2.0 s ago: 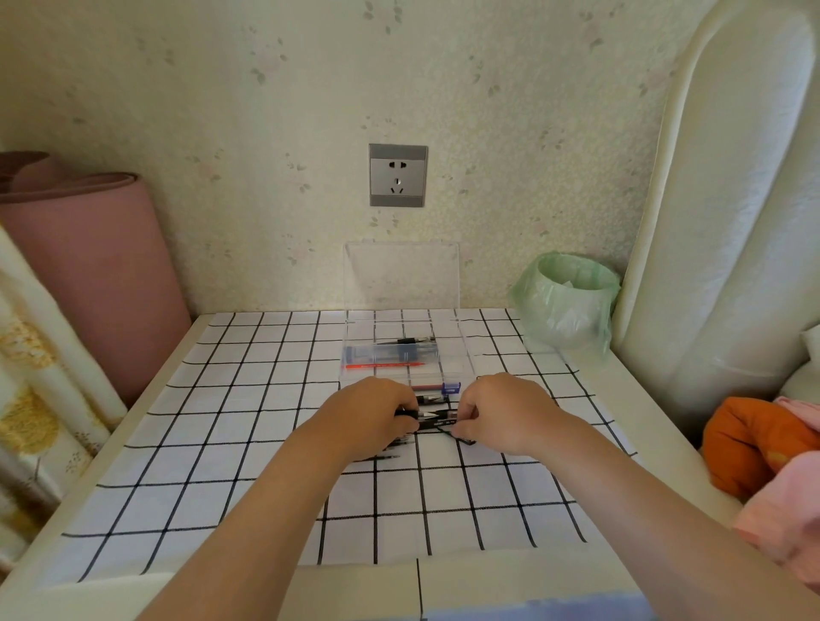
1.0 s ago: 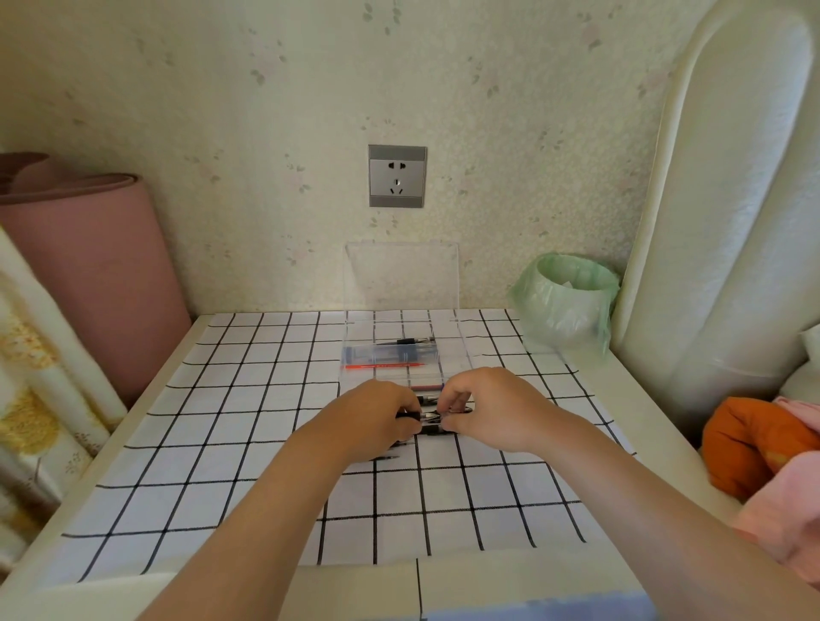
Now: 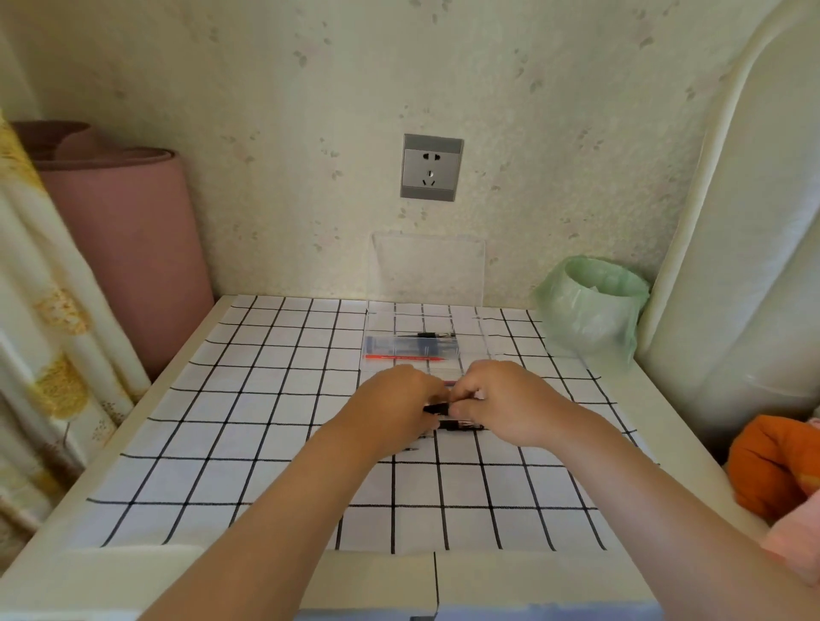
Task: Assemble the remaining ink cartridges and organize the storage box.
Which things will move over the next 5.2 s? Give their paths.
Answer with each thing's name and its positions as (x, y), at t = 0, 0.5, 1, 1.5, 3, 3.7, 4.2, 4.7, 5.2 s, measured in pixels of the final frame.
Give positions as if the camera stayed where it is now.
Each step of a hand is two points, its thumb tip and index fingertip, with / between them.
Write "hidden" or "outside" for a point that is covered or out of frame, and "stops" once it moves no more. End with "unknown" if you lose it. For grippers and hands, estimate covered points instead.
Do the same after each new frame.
clear pen with black ink and black grip: (432, 408) (431, 316) (408, 333) stops
clear pen cap with black clip: (454, 408) (468, 317) hidden hidden hidden hidden hidden hidden hidden
clear pen with red ink and black grip: (442, 425) (442, 425) (442, 425) (442, 425) (426, 398) (422, 410) (422, 407) (426, 402) (427, 399)
clear pen cap with black clip: hidden (470, 426) (470, 426) (470, 426) hidden (469, 413) (485, 434) (492, 442) (492, 442)
left hand: (437, 412)/(452, 395) (416, 413)/(407, 348) (417, 427)/(400, 352) (431, 413)/(429, 361) (447, 399)/(445, 407) (439, 409)/(437, 412) (444, 408)/(450, 401) (450, 405)/(447, 399) (447, 396)/(446, 402)
right hand: (448, 405)/(445, 410) (456, 317)/(450, 312) (439, 328)/(429, 327) (452, 391)/(445, 390) (449, 393)/(461, 409) (470, 418)/(471, 423) (485, 443)/(470, 416) (461, 402)/(456, 410) (444, 416)/(448, 390)

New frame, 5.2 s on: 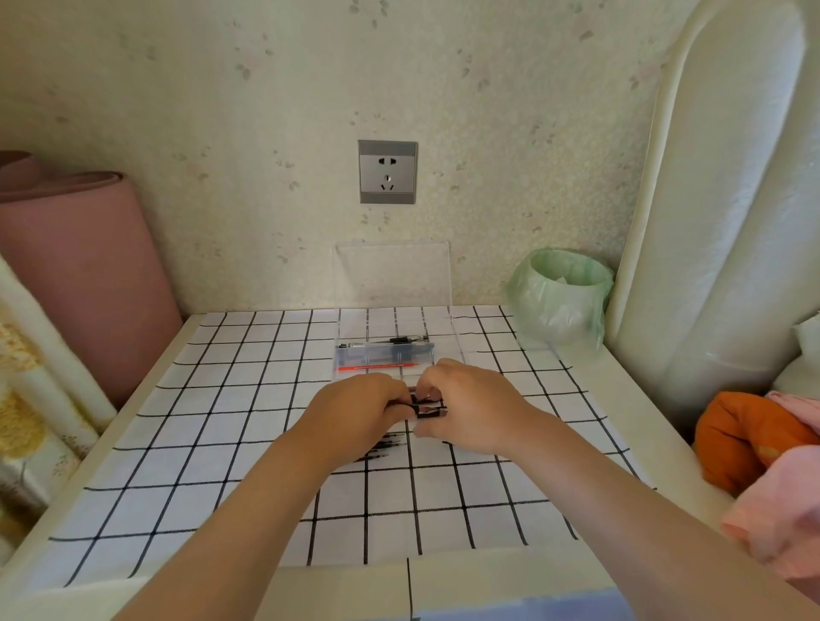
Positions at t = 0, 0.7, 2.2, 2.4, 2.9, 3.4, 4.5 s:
clear pen with red ink and black grip: (401, 403) (408, 401) (392, 409) (377, 412) (380, 400) stops
small silver pen tip: (437, 403) (427, 409) hidden hidden hidden (445, 438) (445, 438)
thin red ink refill: hidden hidden (427, 413) (389, 422) stops
left hand: (414, 400)/(415, 406) (411, 398)/(404, 414) (411, 404)/(412, 403) (391, 412)/(393, 409) (393, 402)/(396, 388) (394, 386)/(398, 373) (396, 383)/(402, 384)
right hand: (412, 420)/(417, 393) (421, 413)/(425, 400) (449, 416)/(445, 415) (456, 417)/(450, 415) (436, 427)/(431, 423) (412, 357)/(401, 355) (406, 354)/(401, 354)

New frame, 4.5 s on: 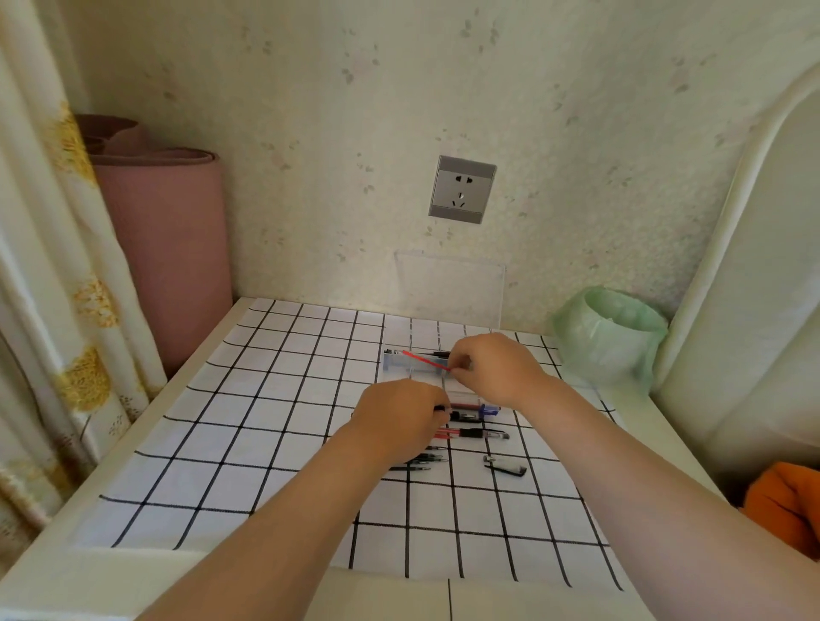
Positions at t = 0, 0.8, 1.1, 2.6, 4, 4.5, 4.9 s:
clear pen with red ink and black grip: (436, 408) (417, 390) (415, 386) (433, 407) (436, 418) (425, 413) (425, 417)
small silver pen tip: (488, 461) (488, 461) (488, 461) (488, 461) hidden (454, 448) (448, 449)
thin red ink refill: (432, 362) (472, 393) (474, 394) (481, 412) hidden hidden hidden
left hand: (449, 398)/(451, 399) (436, 384)/(438, 388) (434, 379)/(438, 389) (451, 405)/(458, 408) (455, 423)/(459, 426) (439, 411)/(441, 411) (441, 417)/(440, 417)
right hand: (456, 370)/(450, 369) (499, 402)/(482, 398) (500, 399)/(483, 396) (483, 416)/(478, 396) (484, 437)/(478, 437) (467, 443)/(453, 433) (451, 440)/(442, 442)

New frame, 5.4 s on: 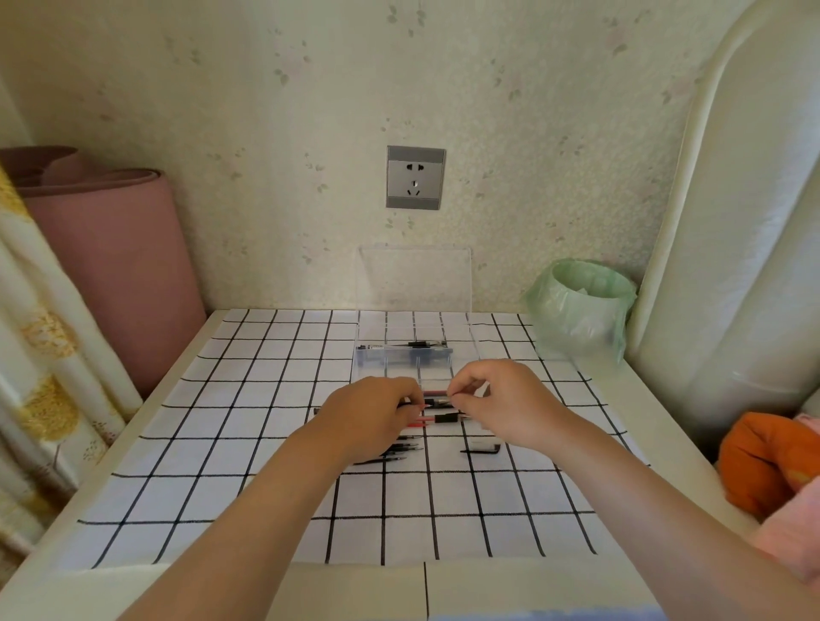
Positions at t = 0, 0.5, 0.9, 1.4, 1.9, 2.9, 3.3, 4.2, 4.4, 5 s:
clear pen cap with black clip: (482, 448) (482, 448) (482, 448) (482, 448) (482, 448) (482, 448) (482, 448) (478, 456) (465, 424) (447, 407)
small silver pen tip: (448, 397) (443, 397) (435, 399) (432, 395) (444, 402) (439, 405) (441, 406) (445, 420) (445, 418) hidden
left hand: (418, 399)/(424, 402) (431, 397)/(438, 400) (431, 398)/(435, 400) (420, 396)/(428, 392) (424, 402)/(431, 396) (424, 404)/(434, 399) (427, 405)/(439, 401) (430, 418)/(438, 418) (430, 417)/(436, 417) (427, 410)/(430, 420)
right hand: (453, 398)/(446, 398) (449, 395)/(441, 394) (440, 401)/(434, 395) (434, 392)/(428, 392) (429, 413)/(431, 400) (435, 404)/(436, 410) (438, 413)/(437, 409) (476, 454)/(472, 444) (465, 429)/(461, 418) (441, 411)/(436, 407)

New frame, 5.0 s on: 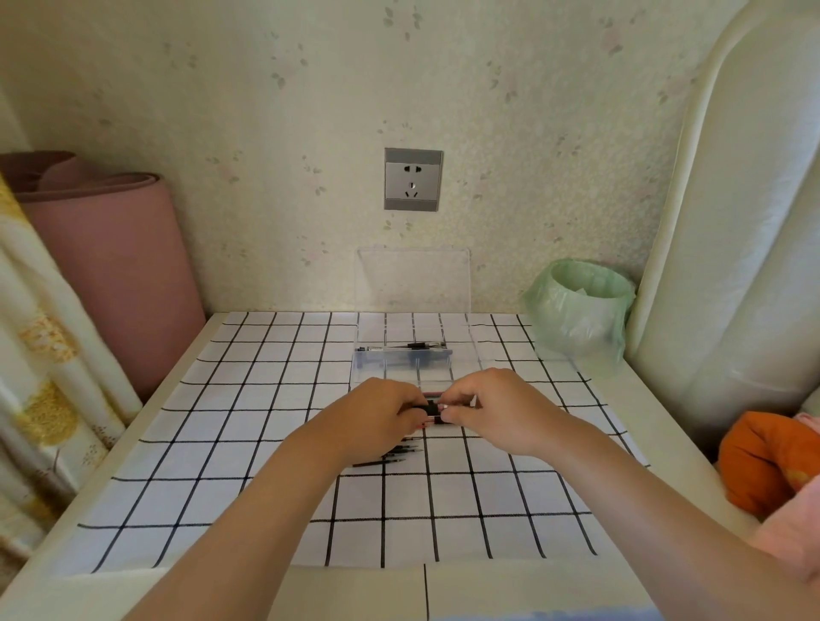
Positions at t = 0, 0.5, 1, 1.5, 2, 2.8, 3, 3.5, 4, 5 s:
clear pen with red ink and black grip: (415, 407) (403, 420) (436, 360) (405, 341) stops
clear pen cap with black clip: (446, 408) (431, 426) (468, 361) (438, 335) (437, 346) stops
clear pen with red ink and black grip: (427, 421) (427, 421) (427, 421) (427, 421) (427, 421) (427, 421) (429, 423) (428, 415) (414, 419) (402, 418)
left hand: (426, 411)/(430, 422) (416, 426)/(433, 421) (404, 382)/(408, 346) (415, 423)/(413, 368) (418, 416)/(415, 371) (419, 416)/(423, 400) (419, 418)/(425, 402) (426, 415)/(433, 419) (417, 421)/(419, 433) (413, 421)/(414, 419)
right hand: (440, 412)/(436, 408) (429, 422)/(430, 442) (459, 358)/(447, 364) (453, 337)/(432, 325) (436, 348)/(432, 341) (450, 415)/(434, 411) (448, 417)/(441, 414) (439, 415)/(438, 420) (423, 421)/(433, 436) (436, 418)/(429, 404)

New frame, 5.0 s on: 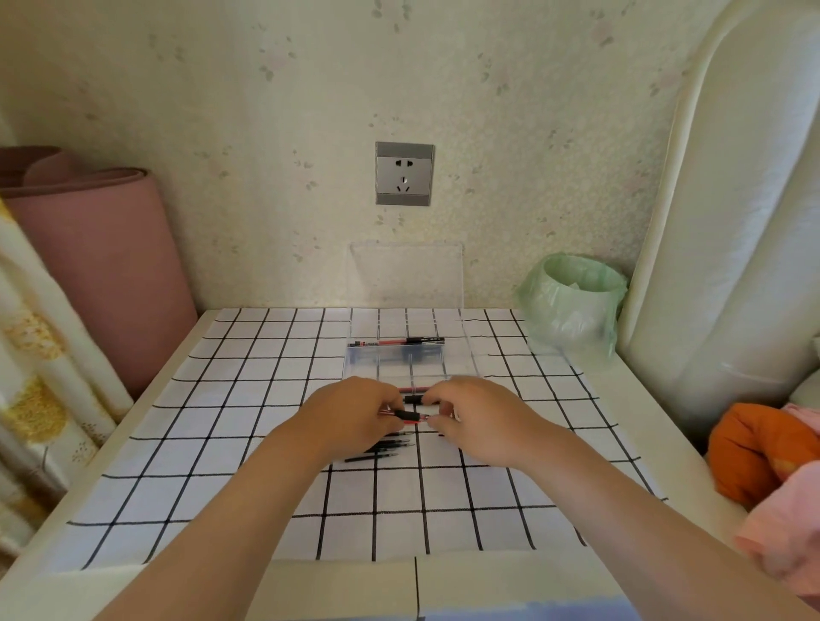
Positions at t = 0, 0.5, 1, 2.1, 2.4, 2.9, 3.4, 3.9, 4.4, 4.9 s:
clear pen with red ink and black grip: (393, 412) (401, 408) (413, 412) (399, 389) (391, 398) (386, 412) (387, 379) (392, 379) (386, 374) (364, 389)
clear pen cap with black clip: (442, 417) (448, 427) (454, 438) stops
small silver pen tip: (425, 417) (438, 411) (434, 412) hidden hidden hidden (460, 429) stops
thin red ink refill: hidden hidden hidden (428, 406) (404, 409) stops
thin red ink refill: hidden hidden hidden hidden hidden hidden hidden hidden (411, 358) (412, 376)
left hand: (404, 416)/(405, 414) (412, 407)/(413, 417) (415, 406)/(411, 422) (417, 389)/(416, 386) (406, 395)/(404, 398) (389, 410)/(391, 410) (391, 381)/(399, 359) (394, 383)/(398, 362) (403, 371)/(398, 363) (380, 385)/(388, 391)
right hand: (427, 413)/(420, 398) (424, 421)/(429, 395) (430, 415)/(436, 402) (442, 403)/(442, 405) (445, 411)/(445, 407) (447, 420)/(445, 411) (431, 357)/(424, 359) (422, 371)/(416, 376) (426, 358)/(424, 359) (439, 378)/(421, 376)

